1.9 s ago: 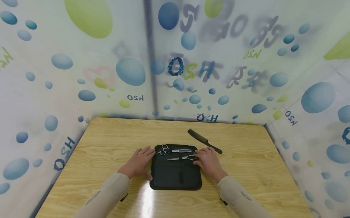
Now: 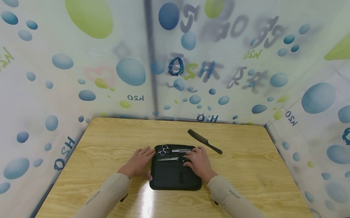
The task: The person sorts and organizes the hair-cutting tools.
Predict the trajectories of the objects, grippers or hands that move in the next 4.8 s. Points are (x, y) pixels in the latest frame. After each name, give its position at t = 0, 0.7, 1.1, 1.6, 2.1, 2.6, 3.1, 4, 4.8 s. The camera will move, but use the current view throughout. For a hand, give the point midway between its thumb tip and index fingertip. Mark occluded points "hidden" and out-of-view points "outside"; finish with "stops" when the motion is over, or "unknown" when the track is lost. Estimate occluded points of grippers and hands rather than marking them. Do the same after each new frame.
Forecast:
black handled comb: (204, 140) (204, 140) (204, 141) (204, 141) (206, 141) (205, 142) (198, 140) (173, 149) (169, 157)
right hand: (181, 160) (188, 154) (209, 148) (212, 150) (213, 152) (213, 154) (207, 151) (186, 158) (182, 163)

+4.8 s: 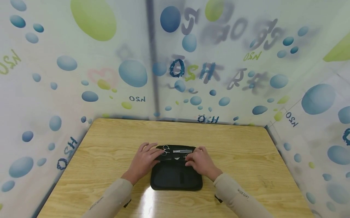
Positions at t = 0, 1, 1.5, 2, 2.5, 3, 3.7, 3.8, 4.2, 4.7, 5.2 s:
black handled comb: (170, 157) (160, 170) (160, 174) (161, 175) (165, 176) (169, 177) (174, 177) stops
left hand: (159, 156) (146, 163) (147, 167) (148, 170) (151, 173) (156, 174) (162, 176) (163, 176) (159, 175) (159, 176) (155, 176)
right hand: (182, 163) (194, 158) (195, 167) stops

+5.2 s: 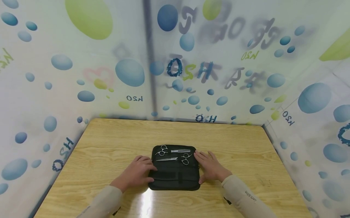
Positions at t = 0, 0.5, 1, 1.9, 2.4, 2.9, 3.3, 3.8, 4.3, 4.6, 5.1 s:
black zippered tool case: (174, 168) (175, 168) (174, 168) (174, 168) (175, 168) (174, 168) (175, 166) (175, 158) (175, 160) stops
silver straight-blade scissors: (175, 159) (175, 159) (175, 159) (175, 159) (175, 159) (175, 159) (175, 159) (176, 151) hidden hidden hidden
black handled comb: (174, 178) (174, 178) (174, 178) (174, 178) (174, 178) (174, 178) (175, 177) (174, 166) (174, 164) hidden hidden
left hand: (153, 176) (153, 170) (153, 164) (151, 151) (151, 151) (150, 150) (150, 148) (150, 143) (149, 149) (148, 159) (148, 167)
right hand: (193, 168) (193, 167) (194, 157) (192, 153) (192, 154) (193, 151) (194, 148) (195, 143) (194, 149) (195, 156) (195, 162)

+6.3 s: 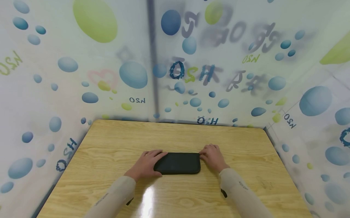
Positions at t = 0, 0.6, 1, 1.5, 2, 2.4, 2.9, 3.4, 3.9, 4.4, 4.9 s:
right hand: (196, 156) (197, 156) (200, 157) (197, 157) (200, 160) (201, 164) (201, 170) (199, 176) (195, 179) (190, 179) (180, 180)

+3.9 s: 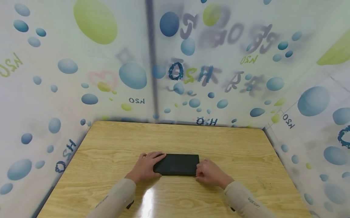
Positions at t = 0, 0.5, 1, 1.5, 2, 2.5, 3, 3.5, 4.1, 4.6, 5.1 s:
black zippered tool case: (177, 165) (177, 165) (176, 164) (176, 164) (177, 161) (178, 156) stops
left hand: (161, 165) (161, 165) (161, 165) (161, 165) (164, 165) (168, 167) (172, 171) (171, 167) stops
right hand: (194, 179) (189, 180) (179, 180) (173, 180) (178, 174) (184, 164) (187, 155) (187, 155) (188, 157) (189, 161) (190, 165)

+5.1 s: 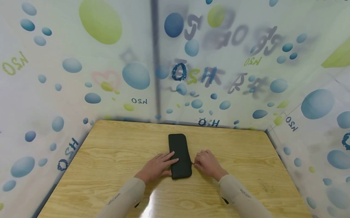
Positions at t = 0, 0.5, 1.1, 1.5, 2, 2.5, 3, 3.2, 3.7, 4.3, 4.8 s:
right hand: (192, 166) (193, 170) (193, 175) (191, 177) (189, 180) (185, 182) (180, 183) (177, 183) (175, 183) (184, 177) (207, 162)

